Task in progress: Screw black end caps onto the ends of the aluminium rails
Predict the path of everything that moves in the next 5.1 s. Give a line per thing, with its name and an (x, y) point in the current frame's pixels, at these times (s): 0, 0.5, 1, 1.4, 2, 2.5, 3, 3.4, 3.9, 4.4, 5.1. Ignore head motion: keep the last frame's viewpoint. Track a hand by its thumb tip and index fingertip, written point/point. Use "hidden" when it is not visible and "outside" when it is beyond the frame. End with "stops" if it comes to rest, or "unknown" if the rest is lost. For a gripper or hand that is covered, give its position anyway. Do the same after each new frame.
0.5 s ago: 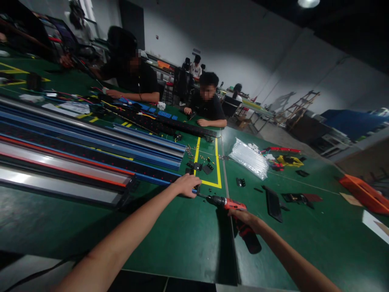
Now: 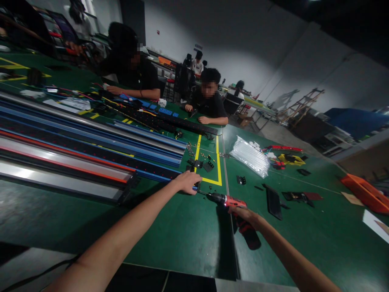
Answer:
red and black cordless drill: (235, 206) (235, 206) (235, 205) (236, 204) (237, 200) stops

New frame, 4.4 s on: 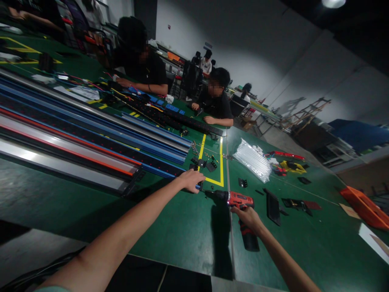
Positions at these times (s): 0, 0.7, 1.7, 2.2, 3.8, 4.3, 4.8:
blue aluminium rail with black end cap: (105, 147) (104, 147) (104, 147) (104, 148) (105, 149) (108, 149) (114, 147)

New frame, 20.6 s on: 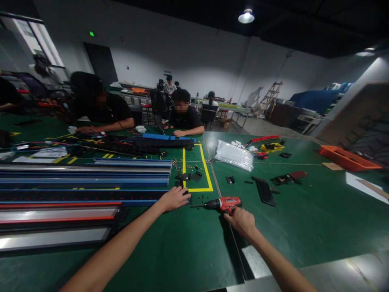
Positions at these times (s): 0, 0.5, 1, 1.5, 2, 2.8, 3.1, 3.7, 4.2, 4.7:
red and black cordless drill: (230, 204) (246, 213) stops
blue aluminium rail with black end cap: (82, 197) (96, 198) (103, 197) stops
left hand: (187, 202)/(190, 196) (187, 204)/(191, 193) (193, 210)/(200, 207) (199, 211)/(202, 213) (208, 196)/(205, 201) (206, 198)/(205, 202) (207, 199)/(205, 202) (208, 199)/(206, 202) (209, 199)/(208, 202) (210, 197)/(209, 206)
right hand: (226, 213)/(235, 217) (240, 218)/(249, 226) stops

